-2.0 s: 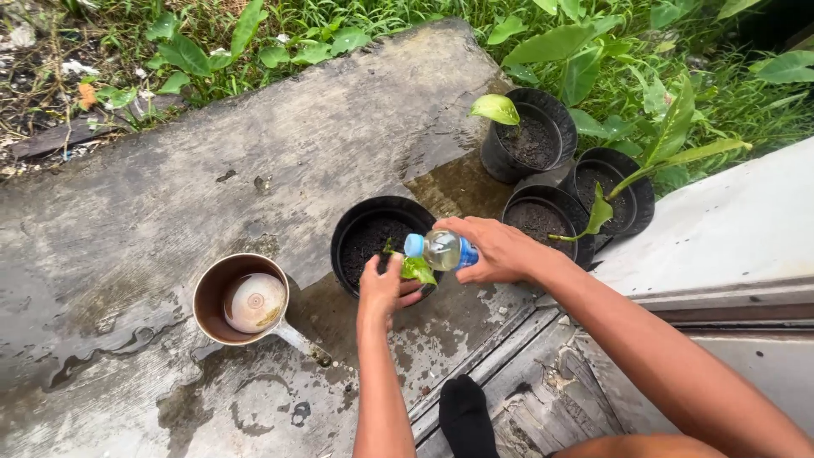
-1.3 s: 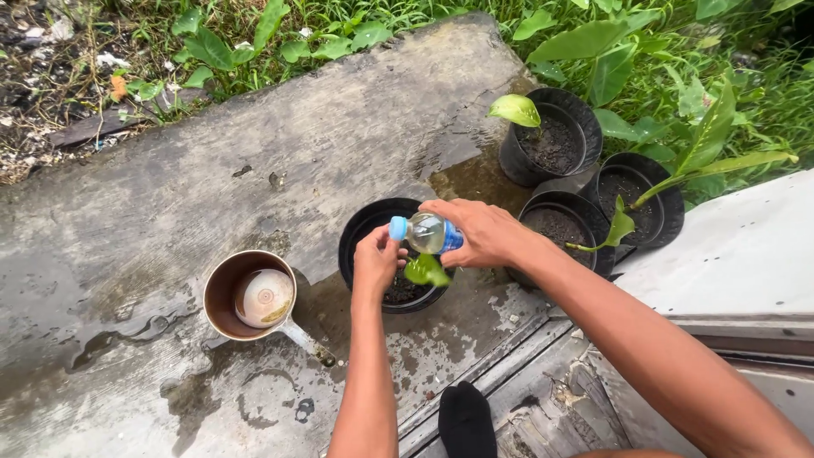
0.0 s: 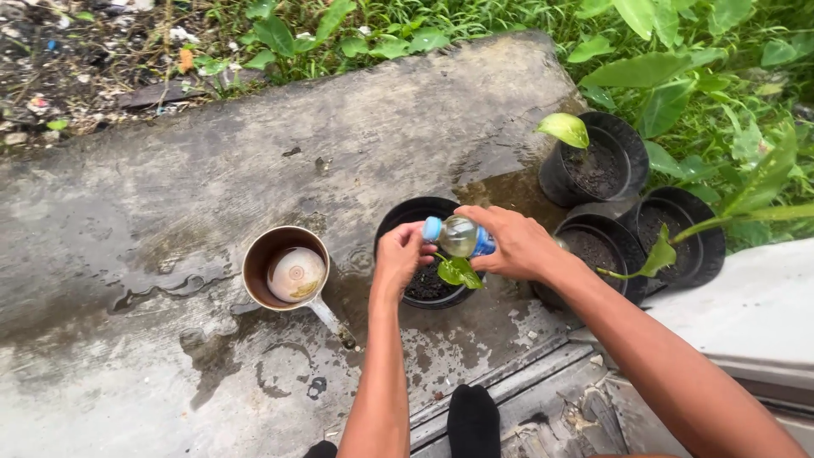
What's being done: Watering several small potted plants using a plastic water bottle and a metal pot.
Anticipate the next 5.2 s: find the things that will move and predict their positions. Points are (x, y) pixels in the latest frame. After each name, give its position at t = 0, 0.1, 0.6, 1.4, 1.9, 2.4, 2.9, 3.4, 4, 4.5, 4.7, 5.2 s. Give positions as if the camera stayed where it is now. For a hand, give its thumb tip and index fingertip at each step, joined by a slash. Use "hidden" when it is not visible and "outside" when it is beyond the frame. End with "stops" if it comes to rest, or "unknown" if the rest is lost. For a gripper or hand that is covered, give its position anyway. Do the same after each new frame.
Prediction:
clear plastic bottle with blue cap: (476, 239) (470, 228) (322, 242) (224, 318) (214, 337) (232, 315) (325, 248) (532, 198) (533, 248) (490, 230) (489, 237) (506, 249)
left hand: (422, 229)/(429, 223) (433, 229)/(439, 230) (260, 265)/(259, 253) (171, 335)/(196, 320) (118, 380)/(190, 379) (140, 344)/(208, 346) (271, 248)/(277, 238) (410, 244)/(412, 239) (447, 240)/(443, 244) (437, 217)/(444, 224) (444, 230)/(446, 225) (416, 205)/(423, 210)
right hand: (473, 264)/(460, 212) (463, 255)/(451, 198) (306, 269)/(297, 209) (211, 353)/(207, 282) (204, 373)/(197, 304) (221, 352)/(212, 280) (309, 277)/(321, 210) (501, 214)/(525, 148) (509, 272)/(502, 217) (475, 248)/(473, 200) (475, 255)/(472, 206) (482, 268)/(486, 218)

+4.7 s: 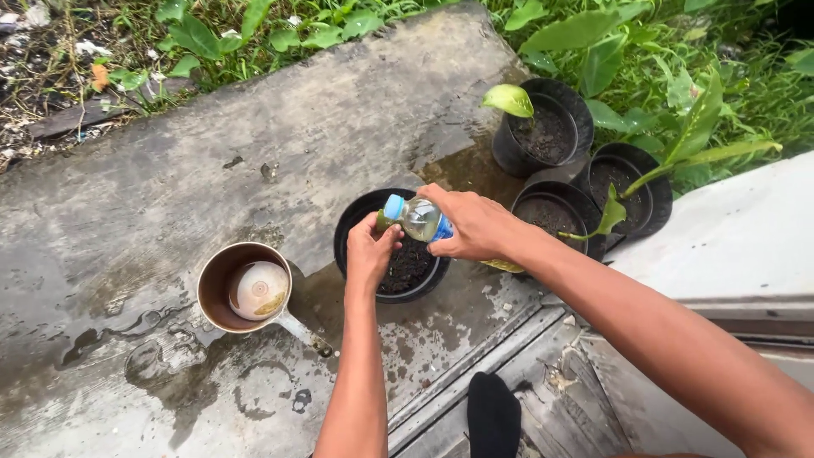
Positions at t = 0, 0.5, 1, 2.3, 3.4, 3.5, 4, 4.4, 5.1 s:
clear plastic bottle with blue cap: (441, 228) (460, 238) (457, 231) (408, 249) (470, 252) (468, 254) (463, 216) (447, 209) (432, 199)
left hand: (399, 224)/(400, 219) (363, 205)/(373, 208) (393, 258)/(386, 233) (368, 242)/(372, 239) (410, 245)/(402, 243) (408, 245)/(407, 244) (391, 213)/(396, 209) (398, 218)/(402, 225) (376, 206)/(382, 202)
right hand: (430, 248)/(420, 198) (438, 261)/(435, 208) (449, 254)/(426, 208) (407, 270)/(385, 231) (464, 274)/(445, 230) (460, 279)/(443, 233) (455, 239)/(430, 196) (440, 233)/(409, 188) (422, 222)/(400, 176)

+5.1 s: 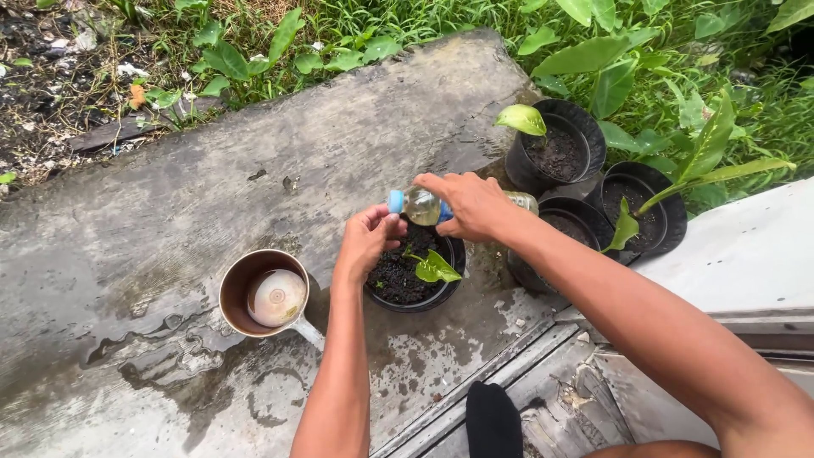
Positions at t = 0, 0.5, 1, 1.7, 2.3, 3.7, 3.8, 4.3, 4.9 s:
clear plastic bottle with blue cap: (450, 209) (479, 233) (467, 242) (481, 246) (495, 257) (471, 237) stops
left hand: (396, 215)/(402, 212) (407, 258)/(410, 237) (414, 250)/(417, 250) (394, 240)/(379, 250) (432, 258)/(431, 265) (419, 254)/(416, 249) (417, 249)/(417, 247) (411, 238)/(421, 240) (417, 251)/(416, 242)
right hand: (440, 231)/(420, 187) (468, 251)/(451, 207) (459, 262)/(442, 219) (470, 265)/(448, 221) (490, 282)/(459, 240) (463, 260)/(444, 224) stops

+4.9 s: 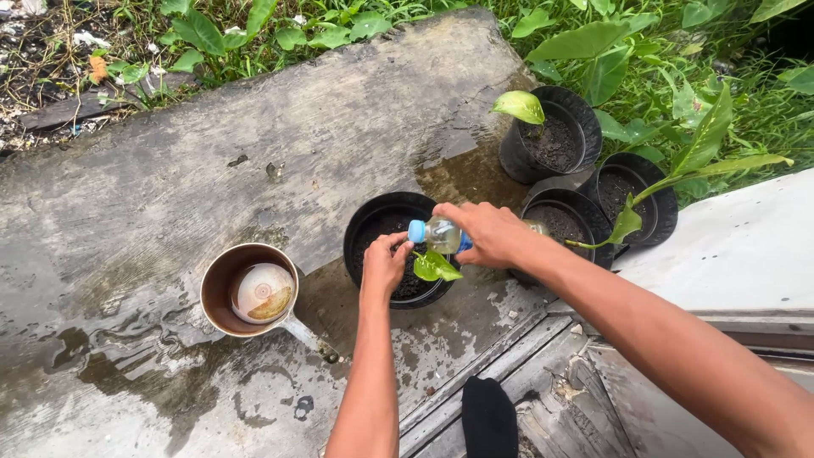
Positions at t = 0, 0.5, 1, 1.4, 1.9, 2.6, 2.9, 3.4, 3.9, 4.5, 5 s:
clear plastic bottle with blue cap: (466, 237) (468, 234) (448, 225) (419, 219) (434, 197) (491, 217) (450, 210) (408, 226) (447, 258) (540, 261) (601, 242)
left hand: (409, 246)/(408, 236) (405, 239)/(411, 232) (361, 221)/(362, 214) (361, 226)/(367, 225) (336, 222)/(334, 210) (330, 222)/(331, 213) (334, 217)/(336, 211) (346, 248)/(348, 245) (373, 235)/(389, 255) (427, 195)/(438, 196) (504, 191)/(506, 187)
right hand: (460, 259)/(437, 215) (460, 258)/(442, 216) (442, 247)/(422, 199) (413, 243)/(376, 203) (421, 216)/(402, 176) (481, 234)/(472, 202) (439, 228)/(424, 195) (400, 249)/(374, 214) (440, 284)/(405, 246) (508, 272)/(525, 221) (572, 264)/(578, 206)

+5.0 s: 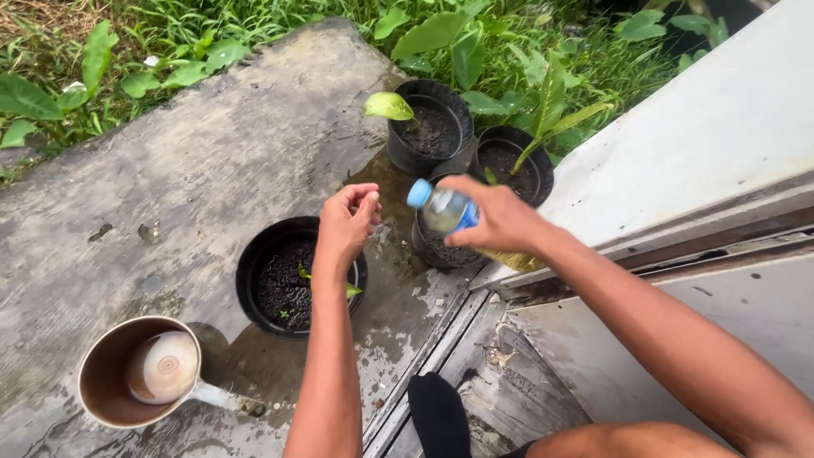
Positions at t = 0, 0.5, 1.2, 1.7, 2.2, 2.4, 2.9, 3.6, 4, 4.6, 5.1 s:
clear plastic bottle with blue cap: (467, 221) (396, 254) (386, 259) (385, 260) (378, 238) (381, 247) (357, 249) (340, 253) (375, 228) (417, 206) (380, 231)
left hand: (376, 195)/(379, 190) (304, 264)/(292, 274) (326, 279)/(337, 290) (332, 279)/(339, 291) (332, 333)/(289, 284) (350, 312)/(322, 272) (297, 259)/(304, 262) (288, 257)/(280, 243) (260, 257)/(246, 246) (321, 265)/(313, 251) (307, 254)/(299, 234)
right hand: (447, 249)/(439, 193) (392, 275)/(351, 236) (385, 281)/(347, 251) (377, 286)/(350, 235) (370, 269)/(340, 221) (374, 275)/(343, 231) (356, 268)/(330, 233) (333, 276)/(312, 232) (351, 259)/(339, 200) (391, 230)/(391, 167) (369, 260)/(340, 199)

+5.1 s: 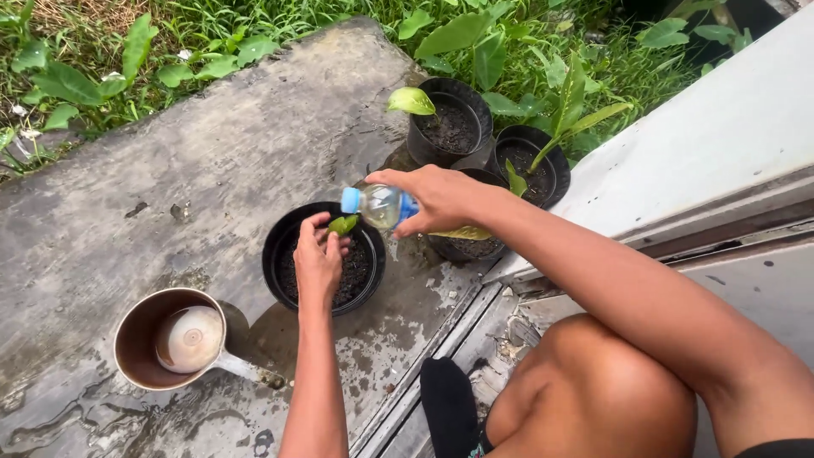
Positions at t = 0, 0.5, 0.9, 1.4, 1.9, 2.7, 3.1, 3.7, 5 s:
clear plastic bottle with blue cap: (406, 211) (392, 222) (383, 218) (377, 229) (396, 225) (395, 248) (400, 224) (386, 235) (366, 223)
left hand: (332, 236)/(325, 217) (330, 230)/(338, 223) (332, 233)/(335, 231) (332, 240)/(336, 233) (279, 249)/(286, 244) (340, 259)/(344, 272) (347, 297)/(334, 248) (330, 241)/(340, 253) (320, 231)/(332, 240)
right hand: (395, 238)/(370, 180) (389, 243)/(368, 202) (377, 240)/(359, 197) (369, 253)/(354, 211) (380, 248)/(362, 200) (398, 272)/(371, 237) (392, 254)/(369, 209) (385, 257)/(367, 220) (361, 245)/(351, 206)

